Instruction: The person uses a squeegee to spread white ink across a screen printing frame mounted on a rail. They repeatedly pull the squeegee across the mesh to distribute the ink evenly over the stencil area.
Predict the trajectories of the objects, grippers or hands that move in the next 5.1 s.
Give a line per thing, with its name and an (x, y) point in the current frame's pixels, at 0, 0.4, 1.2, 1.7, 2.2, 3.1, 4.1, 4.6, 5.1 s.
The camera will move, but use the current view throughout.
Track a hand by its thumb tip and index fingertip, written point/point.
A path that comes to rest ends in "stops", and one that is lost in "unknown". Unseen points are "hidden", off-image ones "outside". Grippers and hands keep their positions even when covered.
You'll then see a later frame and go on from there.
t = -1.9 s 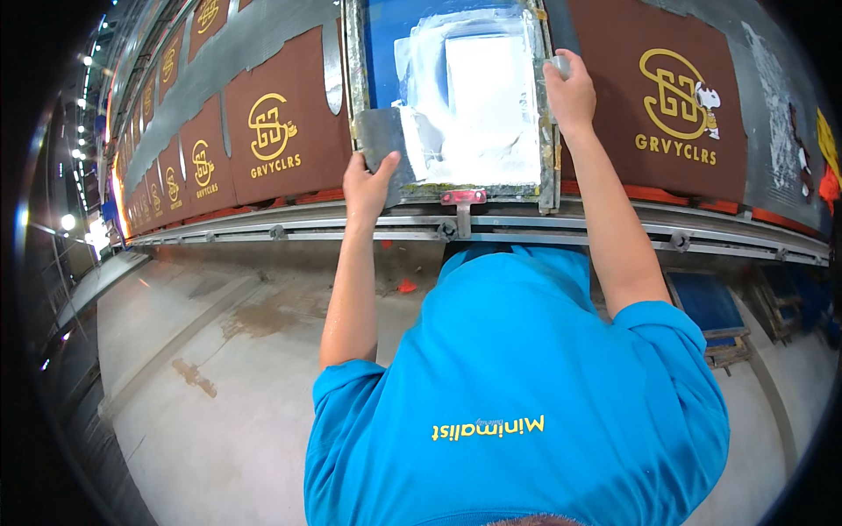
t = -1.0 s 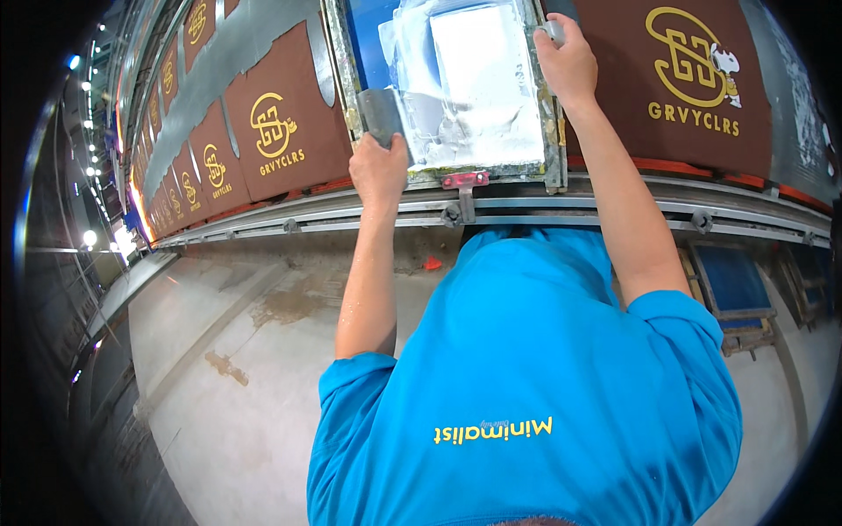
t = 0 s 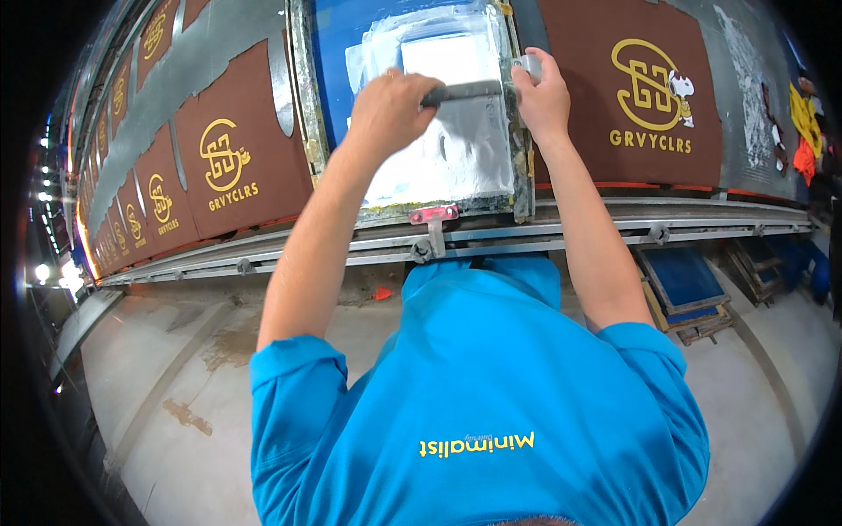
grey squeegee: (458, 93) (461, 21) (452, 124) (453, 99) (466, 145) (401, 181) (231, 109) (235, 146) (221, 107)
screen printing frame with blue mesh: (408, 89) (406, 91) (407, 89) (407, 89) (408, 82) (341, 96) (231, 151) (218, 159) (218, 159)
left hand: (429, 106)/(438, 91) (435, 34)/(428, 27) (434, 141)/(424, 132) (432, 109)/(431, 97) (432, 157)/(444, 141) (375, 213)/(388, 178) (221, 127)/(222, 111) (231, 154)/(231, 143) (220, 122)/(219, 113)
right hand: (516, 69)/(526, 55) (519, 66)/(537, 52) (476, 131)/(480, 118) (478, 104)/(480, 92) (521, 59)/(534, 53) (457, 35)/(467, 33) (274, 124)/(293, 108) (244, 146)/(237, 141) (228, 111)/(225, 101)

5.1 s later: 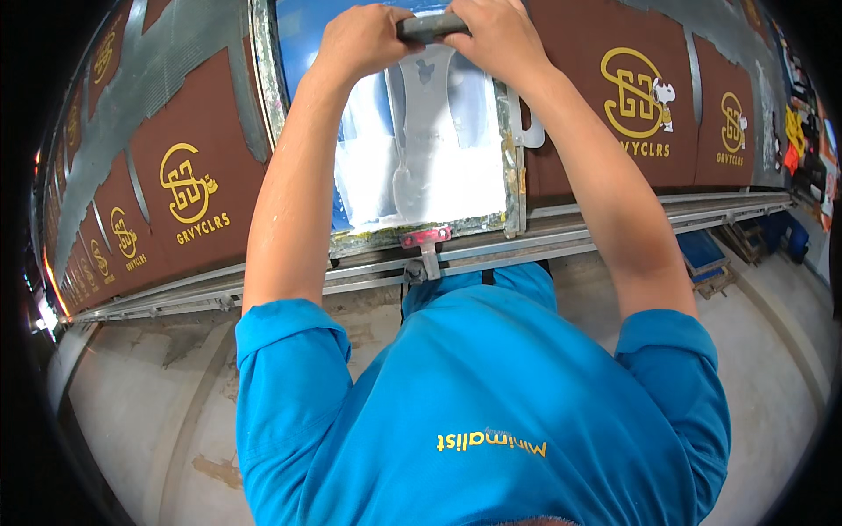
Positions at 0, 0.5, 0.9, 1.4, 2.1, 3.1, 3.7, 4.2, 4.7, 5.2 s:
grey squeegee: (432, 26) (454, 168) (459, 92) (455, 200) (244, 247) (221, 151) (207, 124) (236, 234) (226, 172) (190, 257)
screen printing frame with blue mesh: (387, 103) (387, 103) (387, 87) (380, 88) (200, 161) (208, 167) (208, 167) (199, 171) (212, 153) (165, 187)
left hand: (418, 47)/(407, 35) (425, 189)/(439, 160) (420, 108)/(432, 85) (421, 230)/(444, 199) (232, 268)/(234, 246) (214, 160)/(213, 154) (207, 136)/(202, 128) (224, 243)/(229, 229) (211, 189)/(215, 167) (188, 275)/(184, 253)
right hand: (450, 36)/(458, 20) (470, 167)/(484, 138) (513, 71)/(519, 64) (517, 64)/(522, 57) (257, 141)/(267, 124) (231, 155)/(228, 148) (217, 127)/(218, 117) (238, 165)/(253, 142) (263, 126)/(278, 112) (183, 166)/(197, 149)

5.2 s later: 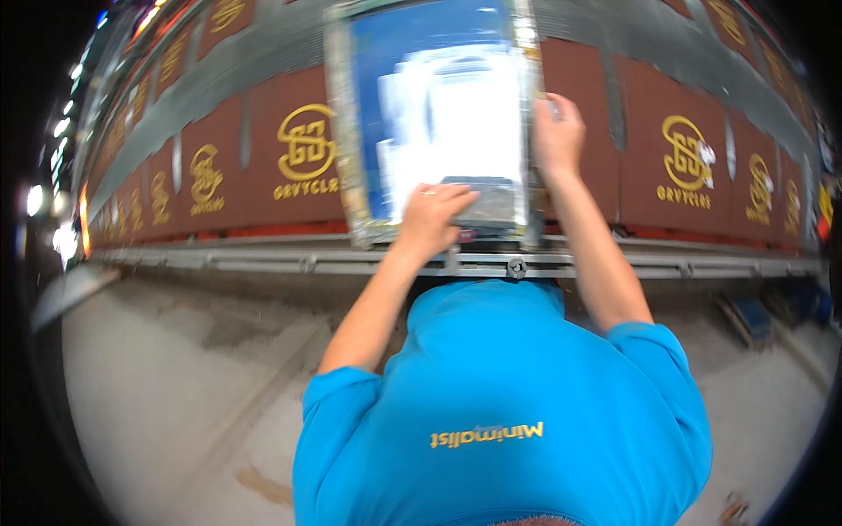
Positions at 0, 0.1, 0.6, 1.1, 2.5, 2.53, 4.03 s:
grey squeegee: (476, 201) (425, 202) (331, 187) (339, 97) (346, 126) (345, 118) (215, 168)
screen printing frame with blue mesh: (437, 112) (387, 117) (332, 130) (317, 139) (324, 132) (324, 133) (217, 169)
left hand: (448, 224)/(473, 193) (398, 224)/(418, 197) (318, 196)/(325, 184) (334, 110)/(335, 102) (330, 142)/(336, 127) (330, 136)/(337, 121) (206, 177)/(210, 172)
right hand: (537, 102)/(546, 98) (481, 107)/(492, 99) (389, 129)/(405, 115) (340, 98)/(359, 77) (399, 121)/(419, 112) (399, 122)/(418, 112) (248, 161)/(260, 149)

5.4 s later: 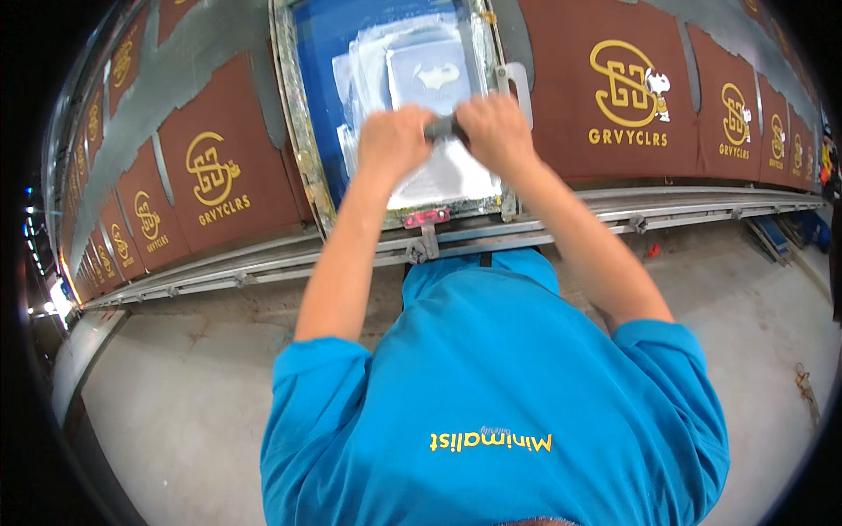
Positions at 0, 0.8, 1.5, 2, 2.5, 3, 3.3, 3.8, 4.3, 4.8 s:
grey squeegee: (443, 128) (450, 89) (283, 212) (223, 164) (216, 127) (219, 149) (229, 167) (245, 212) (233, 185) (197, 240)
screen printing frame with blue mesh: (392, 95) (393, 85) (245, 145) (223, 159) (217, 164) (217, 164) (217, 164) (221, 153) (218, 154) (175, 184)
left hand: (429, 128)/(433, 121) (416, 111)/(435, 83) (273, 234)/(278, 205) (213, 182)/(219, 167) (211, 144)/(214, 137) (214, 166)/(214, 159) (221, 173)/(227, 166) (231, 224)/(241, 205) (222, 202)/(226, 181) (195, 258)/(195, 237)
right hand: (462, 118)/(468, 118) (510, 63)/(514, 60) (317, 103)/(329, 90) (265, 135)/(280, 118) (222, 132)/(221, 120) (229, 149)/(230, 142) (235, 164)/(234, 160) (264, 129)/(282, 110) (261, 126)/(275, 112) (196, 160)/(205, 146)

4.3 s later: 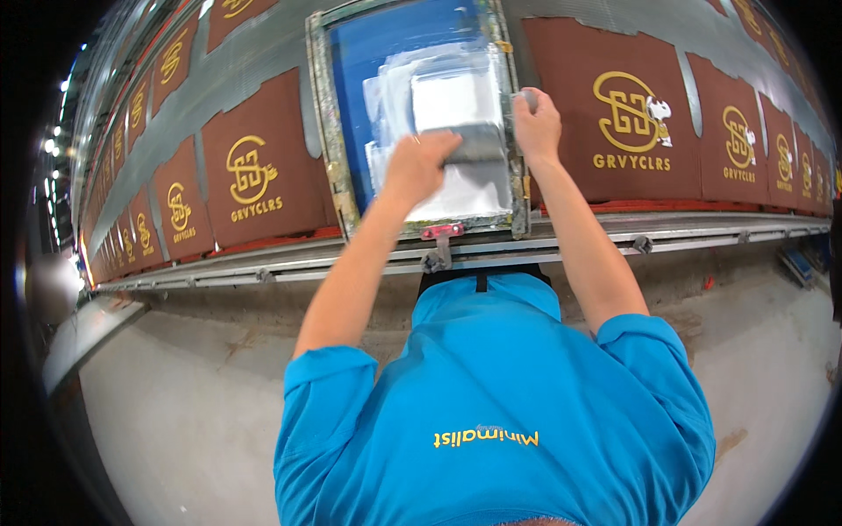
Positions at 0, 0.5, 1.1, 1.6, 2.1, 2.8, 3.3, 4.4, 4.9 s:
grey squeegee: (466, 145) (368, 204) (263, 187) (255, 132) (269, 205) (267, 216) (265, 154) (191, 248) (172, 244)
screen printing frame with blue mesh: (418, 113) (333, 133) (260, 165) (246, 170) (246, 170) (246, 170) (264, 160) (187, 203) (191, 205)
left hand: (436, 162)/(457, 138) (349, 229)/(363, 200) (253, 201)/(259, 190) (252, 144)/(255, 137) (262, 210)/(266, 202) (263, 226)/(268, 209) (251, 169)/(261, 154) (189, 258)/(185, 245) (174, 253)/(174, 251)
right hand: (518, 97)/(524, 91) (413, 102)/(424, 94) (300, 150)/(314, 138) (253, 133)/(259, 115) (276, 205)/(273, 197) (265, 217)/(271, 204) (302, 145)/(316, 137) (207, 186)/(213, 178) (203, 192)/(210, 182)

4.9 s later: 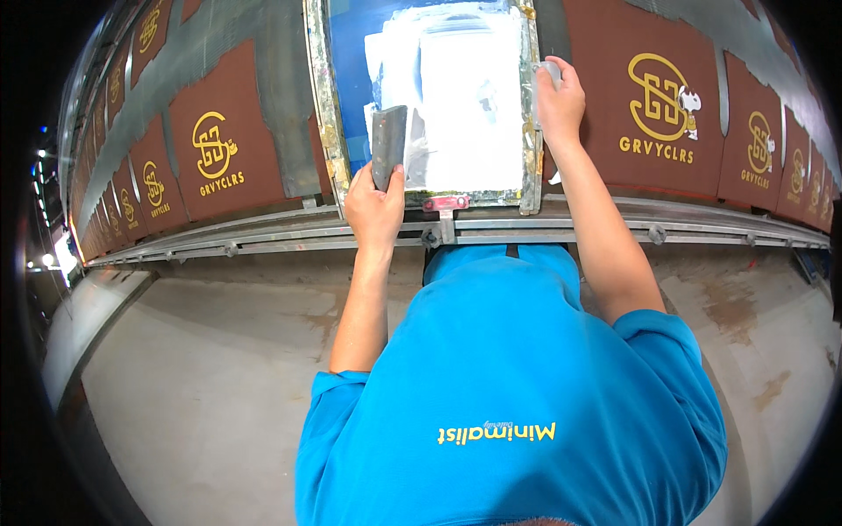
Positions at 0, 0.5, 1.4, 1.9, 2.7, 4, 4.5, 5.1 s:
grey squeegee: (388, 146) (481, 105) (482, 99) (480, 71) (476, 93) (480, 40) (443, 163) (244, 193)
screen printing frame with blue mesh: (426, 82) (427, 81) (430, 80) (429, 75) (425, 80) (429, 75) (379, 78) (221, 142)
left hand: (400, 165)/(389, 163) (473, 133)/(465, 120) (444, 120)/(467, 95) (443, 84)/(458, 63) (455, 99)/(454, 93) (455, 54)/(461, 40) (414, 191)/(426, 156) (236, 208)/(240, 187)
right hand: (541, 68)/(547, 60) (535, 68)/(542, 59) (535, 69)/(544, 59) (536, 71)/(546, 62) (494, 99)/(497, 88) (538, 63)/(544, 54) (504, 33)/(512, 33) (275, 105)/(283, 96)

